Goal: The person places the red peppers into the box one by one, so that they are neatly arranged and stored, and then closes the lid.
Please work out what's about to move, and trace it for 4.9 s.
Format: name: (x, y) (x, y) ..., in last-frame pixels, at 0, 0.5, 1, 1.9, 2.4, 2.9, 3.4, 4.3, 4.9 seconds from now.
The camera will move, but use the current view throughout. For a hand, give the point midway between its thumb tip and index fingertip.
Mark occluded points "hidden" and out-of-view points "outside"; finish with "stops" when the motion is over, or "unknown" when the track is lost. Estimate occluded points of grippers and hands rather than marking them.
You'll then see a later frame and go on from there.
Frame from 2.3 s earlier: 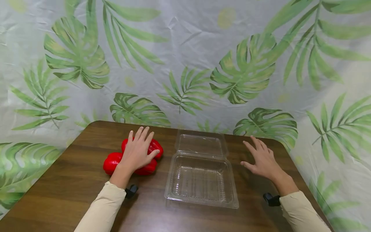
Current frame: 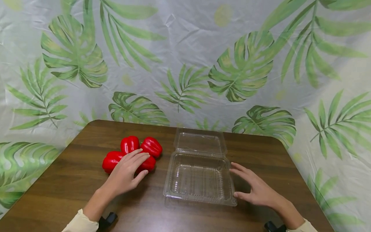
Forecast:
red bell pepper: (113, 162) (113, 162) (113, 162) (119, 162) (118, 164) (115, 166) (114, 166) (112, 167) (109, 168)
left hand: (152, 163) (151, 167) (145, 164) (122, 157) (120, 158) (119, 161) (120, 162) (118, 166) (115, 167)
right hand: (232, 180) (230, 183) (229, 182) (228, 181) (227, 181) (227, 180) (228, 179) (226, 178) (225, 177)

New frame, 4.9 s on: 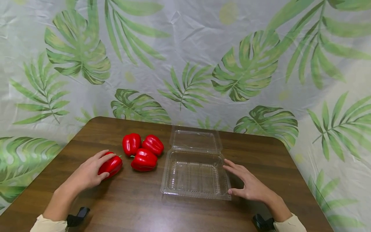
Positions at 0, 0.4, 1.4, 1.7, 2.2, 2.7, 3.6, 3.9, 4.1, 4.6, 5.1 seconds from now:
red bell pepper: (111, 165) (111, 165) (116, 163) (120, 163) (130, 161) (141, 149) (164, 149) (169, 149) (171, 150) (179, 154) (186, 159)
left hand: (117, 165) (116, 165) (121, 161) (126, 162) (136, 159) (148, 149) (169, 151) (174, 151) (176, 152) (183, 155) (190, 160)

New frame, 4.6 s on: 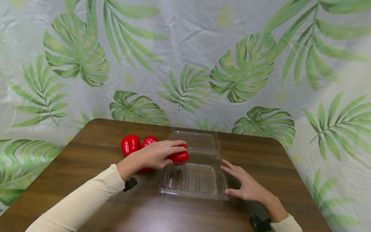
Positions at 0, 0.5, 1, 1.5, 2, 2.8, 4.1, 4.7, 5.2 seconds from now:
red bell pepper: (177, 155) (184, 159) (187, 163) (188, 164) (190, 164) (197, 165) (205, 166) stops
left hand: (182, 156) (189, 161) (192, 164) (192, 165) (194, 165) (201, 166) (210, 167) stops

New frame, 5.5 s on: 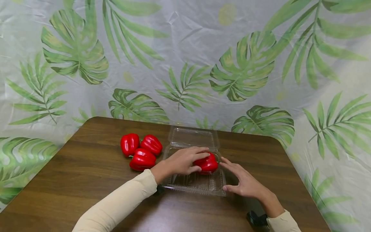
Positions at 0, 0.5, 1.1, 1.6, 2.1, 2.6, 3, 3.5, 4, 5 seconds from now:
left hand: (207, 161) (197, 155) (171, 153) (143, 151) (137, 150) (134, 147) (133, 140) (138, 139) (135, 140) (130, 143)

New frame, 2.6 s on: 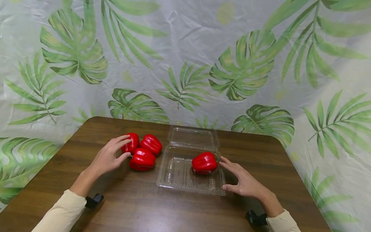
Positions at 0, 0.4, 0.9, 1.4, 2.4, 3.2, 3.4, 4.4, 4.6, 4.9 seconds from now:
red bell pepper: (130, 143) (130, 143) (130, 143) (129, 143) (125, 147) (125, 148) (125, 148) (124, 148) (123, 147) (122, 144)
left hand: (134, 147) (133, 140) (137, 139) (134, 140) (129, 142) (130, 144) (129, 144) (129, 145) (127, 144) (127, 141)

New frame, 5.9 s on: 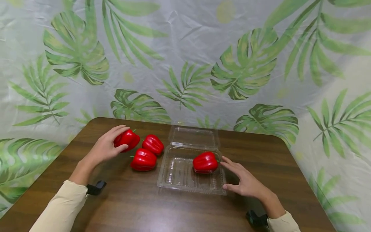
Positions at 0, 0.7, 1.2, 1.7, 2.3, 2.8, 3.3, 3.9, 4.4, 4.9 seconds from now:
red bell pepper: (127, 140) (149, 141) (166, 150) (179, 159) (186, 164) (197, 173) (201, 177) stops
left hand: (131, 137) (155, 140) (171, 149) (184, 157) (193, 163) (202, 171) (206, 175) (206, 178) stops

